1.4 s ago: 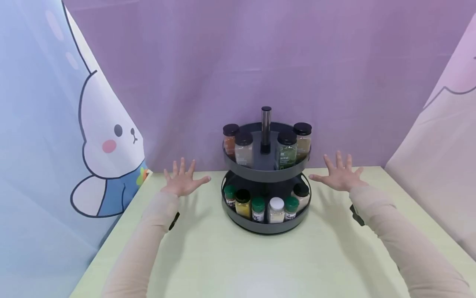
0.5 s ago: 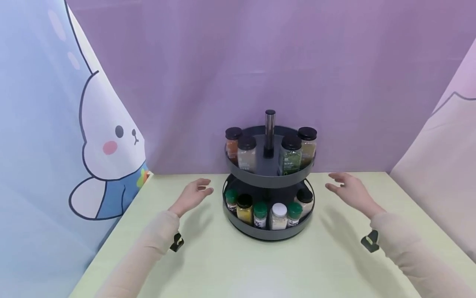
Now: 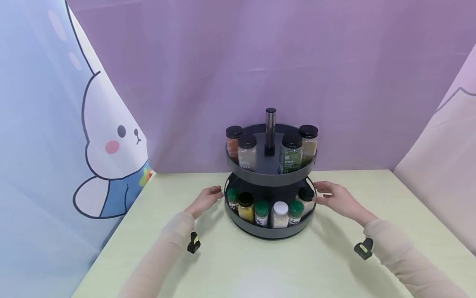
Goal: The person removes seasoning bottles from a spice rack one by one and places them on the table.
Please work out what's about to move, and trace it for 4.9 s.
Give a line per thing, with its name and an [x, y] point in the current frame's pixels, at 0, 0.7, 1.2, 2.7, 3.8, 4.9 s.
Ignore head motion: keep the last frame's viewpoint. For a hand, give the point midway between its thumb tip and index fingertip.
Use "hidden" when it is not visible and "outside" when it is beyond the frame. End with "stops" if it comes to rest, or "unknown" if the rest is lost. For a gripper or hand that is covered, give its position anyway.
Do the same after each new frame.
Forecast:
black-lidded jar of pale powder: [306, 199] [306, 199] [305, 199] [309, 190] [331, 182] [351, 190]
right hand: [313, 191] [303, 200] [299, 202] [304, 189] [326, 181] [345, 187]

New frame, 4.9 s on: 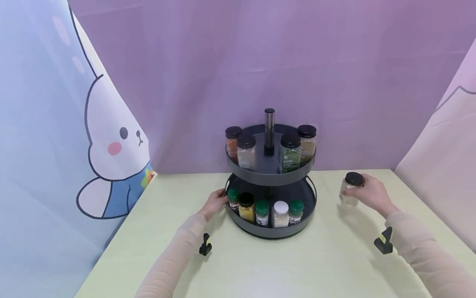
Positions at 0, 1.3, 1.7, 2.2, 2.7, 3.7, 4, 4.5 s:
black-lidded jar of pale powder: [351, 190] [357, 198] stops
right hand: [345, 186] [353, 195] [353, 196] [354, 197] [353, 195] [344, 175] [329, 178] [306, 195]

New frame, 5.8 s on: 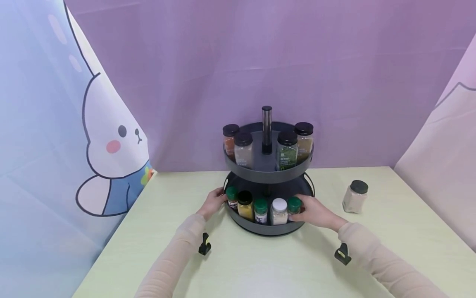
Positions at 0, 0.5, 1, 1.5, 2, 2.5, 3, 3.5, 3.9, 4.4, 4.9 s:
small green-capped spice bottle: [294, 209] [294, 209] [295, 205] [299, 201] [308, 196] [320, 195] [332, 199] [349, 202] [360, 204] [368, 206] [373, 206]
right hand: [288, 213] [289, 213] [290, 209] [295, 203] [304, 195] [315, 195] [327, 200] [343, 201] [354, 204] [362, 206] [368, 205]

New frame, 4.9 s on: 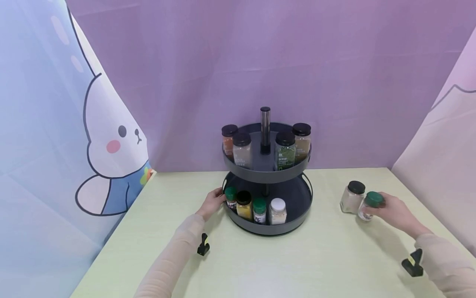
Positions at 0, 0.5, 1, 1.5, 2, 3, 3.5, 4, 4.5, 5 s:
right hand: [365, 206] [368, 204] [369, 202] [370, 202] [370, 202] [371, 197] [374, 188] [355, 180] [327, 186] [306, 191]

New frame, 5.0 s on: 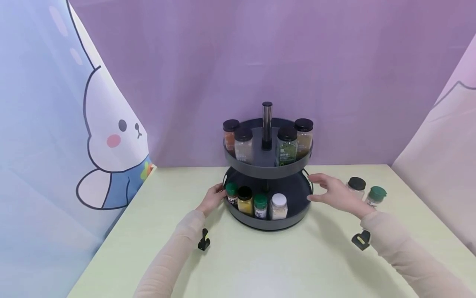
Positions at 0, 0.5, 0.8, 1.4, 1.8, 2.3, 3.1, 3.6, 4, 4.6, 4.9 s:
right hand: [307, 187] [294, 195] [288, 199] [281, 207] [276, 211] [273, 210] [273, 211] [274, 211] [273, 210] [276, 204] [278, 200]

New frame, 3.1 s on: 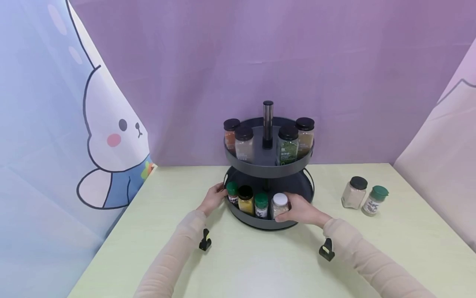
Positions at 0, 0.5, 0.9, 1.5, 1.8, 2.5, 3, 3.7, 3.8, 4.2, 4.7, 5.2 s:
white-lidded spice jar: [280, 206] [280, 206] [280, 206] [282, 201] [284, 199] [292, 193] [300, 190] [317, 189] [319, 189] [327, 191] [339, 194] [348, 199]
right hand: [274, 211] [275, 211] [274, 210] [277, 204] [279, 199] [287, 193] [295, 190] [313, 187] [315, 187] [324, 190] [336, 194] [344, 197]

